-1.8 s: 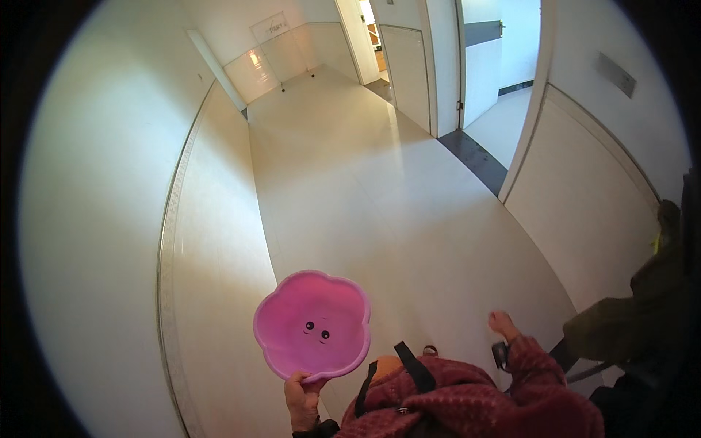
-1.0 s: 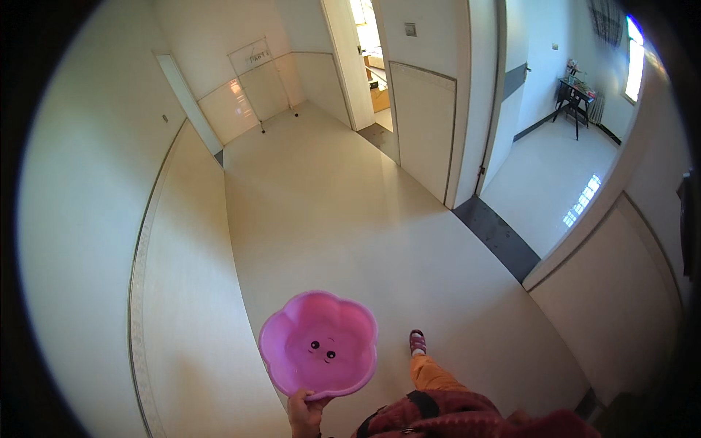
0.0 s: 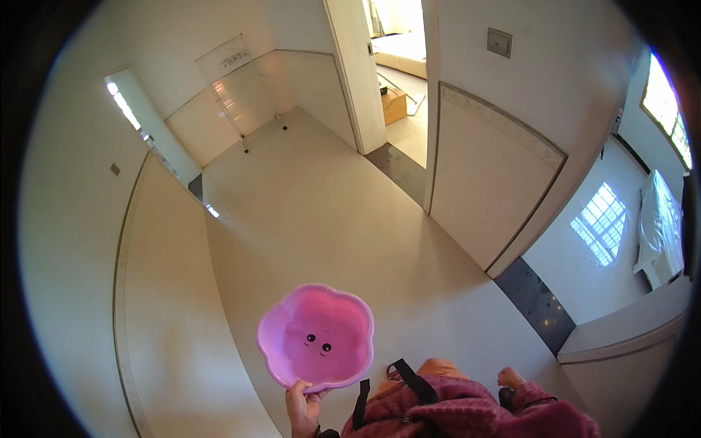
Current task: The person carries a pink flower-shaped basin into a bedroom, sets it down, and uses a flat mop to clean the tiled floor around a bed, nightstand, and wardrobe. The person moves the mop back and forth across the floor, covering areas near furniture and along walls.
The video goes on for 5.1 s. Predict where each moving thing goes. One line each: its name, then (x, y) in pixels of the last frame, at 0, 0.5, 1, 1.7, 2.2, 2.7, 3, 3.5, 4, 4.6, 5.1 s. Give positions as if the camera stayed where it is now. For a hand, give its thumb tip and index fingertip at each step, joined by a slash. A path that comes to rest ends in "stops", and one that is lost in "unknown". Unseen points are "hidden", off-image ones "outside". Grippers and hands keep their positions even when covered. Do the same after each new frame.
pink flower-shaped basin: (315, 337) (311, 216) (318, 152) (369, 89) (394, 70) (394, 50) (379, 47) (362, 47) (356, 50) stops
flat mop with metal handle and white head: (392, 85) (392, 85) (392, 85) (392, 85) (392, 85) (392, 85) (392, 85) (392, 85) (367, 86) (370, 86) (384, 90)
left hand: (307, 384)/(309, 372) (296, 250)/(301, 248) (302, 168)/(305, 170) (353, 93)/(357, 95) (380, 70)/(383, 72) (388, 50)/(391, 51) (379, 48)/(378, 48) (366, 49)/(362, 49) (344, 53)/(340, 56) (344, 51)/(344, 54) (371, 32)/(371, 36)
right hand: (498, 379)/(498, 383) (467, 300)/(468, 306) (418, 203)/(419, 207) (419, 146)/(419, 151) (442, 138)/(443, 142) (455, 139)/(456, 143) (462, 102)/(461, 103) (448, 94)/(448, 97) (436, 84)/(436, 87) (414, 76)/(414, 79) (392, 69)/(392, 70)

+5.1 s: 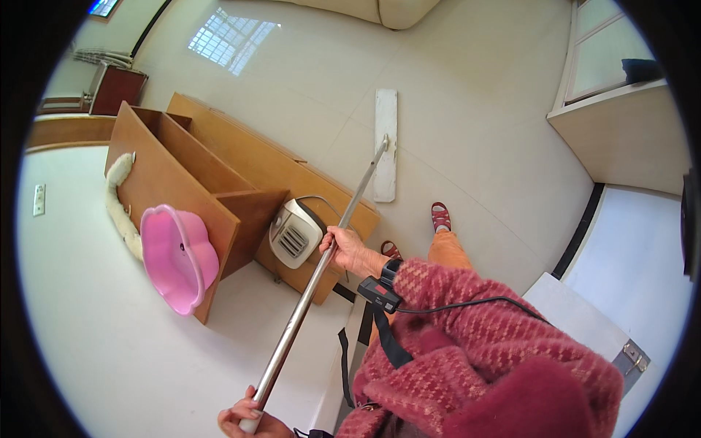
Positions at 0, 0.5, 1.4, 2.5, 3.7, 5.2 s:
flat mop with metal handle and white head: (326, 256) (451, 205) (345, 111) (255, 29) (187, 18) outside
left hand: (226, 428)/(229, 407) (447, 191)/(456, 186) outside outside outside outside
right hand: (326, 223)/(328, 232) (495, 168)/(494, 171) (351, 77)/(351, 80) (248, 7)/(249, 7) (182, 6)/(183, 6) outside

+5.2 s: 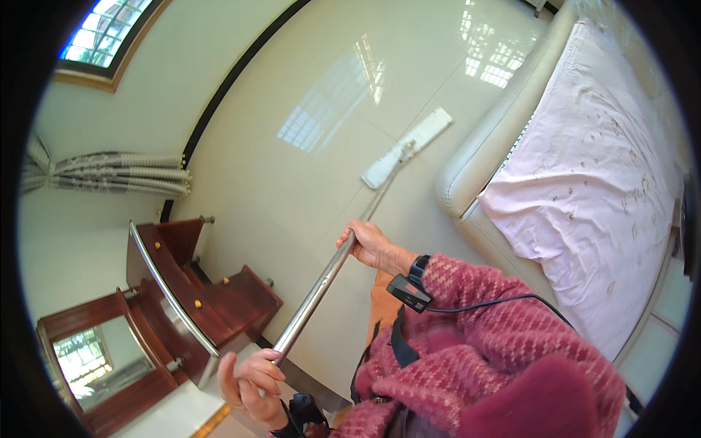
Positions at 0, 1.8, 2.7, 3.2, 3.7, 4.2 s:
flat mop with metal handle and white head: (344, 251) (357, 36) outside outside outside outside
left hand: (239, 381)/(225, 347) (249, 23)/(256, 23) outside outside outside outside
right hand: (349, 226)/(346, 230) (366, 54)/(362, 59) outside/(320, 1) outside outside outside

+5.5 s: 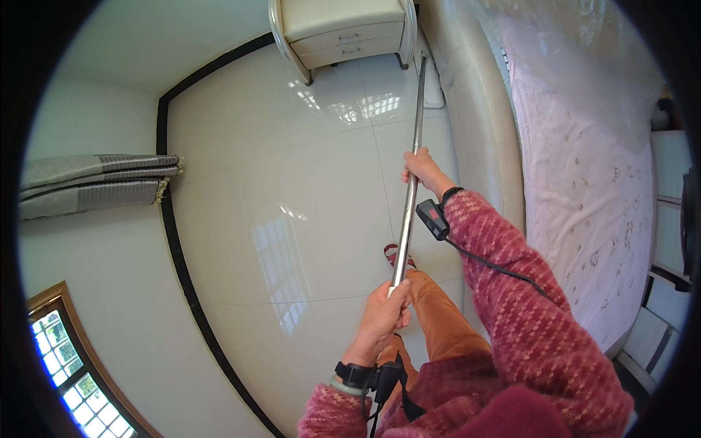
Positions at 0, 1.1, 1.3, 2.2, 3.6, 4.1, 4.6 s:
flat mop with metal handle and white head: (413, 188) (292, 328) (275, 354) (321, 220) (237, 255) (189, 232) (217, 282)
left hand: (406, 285)/(412, 288) outside outside (322, 331)/(320, 323) (249, 387)/(242, 378) (197, 312)/(201, 310) (254, 358)/(257, 351)
right hand: (408, 155)/(413, 159) (292, 346)/(301, 337) (280, 373)/(288, 367) (323, 192)/(335, 187) (248, 257)/(255, 257) (198, 214)/(203, 216) (225, 273)/(229, 266)

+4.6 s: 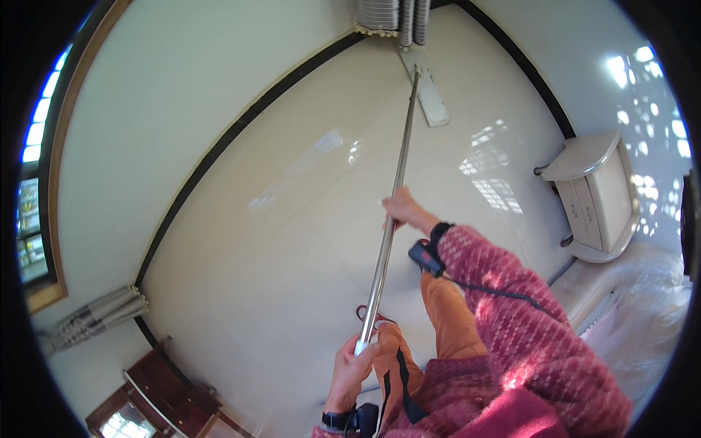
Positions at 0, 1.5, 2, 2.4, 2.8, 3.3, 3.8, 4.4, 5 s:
flat mop with metal handle and white head: (392, 217) (483, 207) (436, 277) (285, 369) (299, 362) (423, 167) (406, 91) (252, 297) (204, 364)
left hand: (378, 348)/(375, 337) (417, 328)/(412, 314) (344, 419)/(338, 404) outside outside (359, 306)/(361, 293) (371, 197)/(373, 194) (251, 432)/(253, 419) outside
right hand: (383, 202)/(393, 204) (468, 206)/(470, 211) (411, 291)/(412, 296) (287, 396)/(296, 391) (293, 382)/(299, 380) (406, 175)/(407, 181) (400, 109)/(401, 116) (258, 311)/(266, 309) (224, 374)/(232, 375)

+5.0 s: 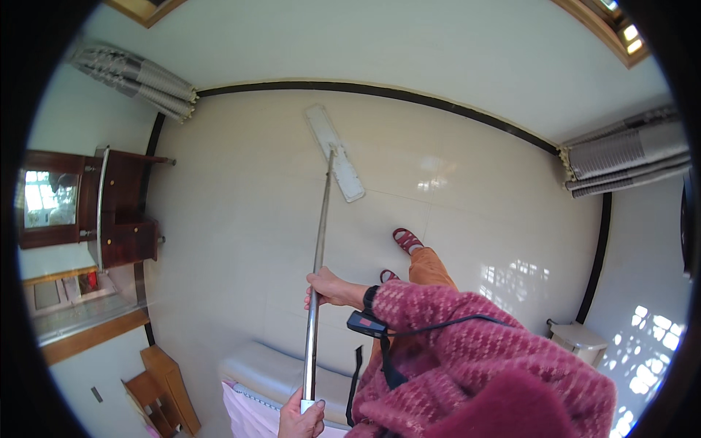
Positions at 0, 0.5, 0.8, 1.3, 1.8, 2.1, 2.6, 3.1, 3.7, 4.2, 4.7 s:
flat mop with metal handle and white head: (319, 258) (356, 209) (356, 192) (280, 284) (208, 334) (220, 302) (222, 218) (187, 200) (174, 269) (230, 213) (232, 212)
left hand: (322, 404)/(319, 403) (327, 351)/(340, 332) (332, 310)/(348, 293) (274, 426)/(280, 416) outside/(191, 437) (182, 414)/(158, 399) (135, 281)/(137, 265) (143, 287)/(149, 281) (135, 379)/(145, 380) (124, 283)/(128, 273) (125, 236)/(133, 226)
right hand: (308, 279)/(311, 285) (349, 225)/(355, 236) (358, 200)/(359, 207) (290, 303)/(302, 302) (232, 338)/(233, 341) (249, 301)/(248, 305) (267, 214)/(266, 217) (210, 199)/(212, 203) (193, 286)/(197, 291) (263, 224)/(260, 227) (276, 209)/(272, 211)

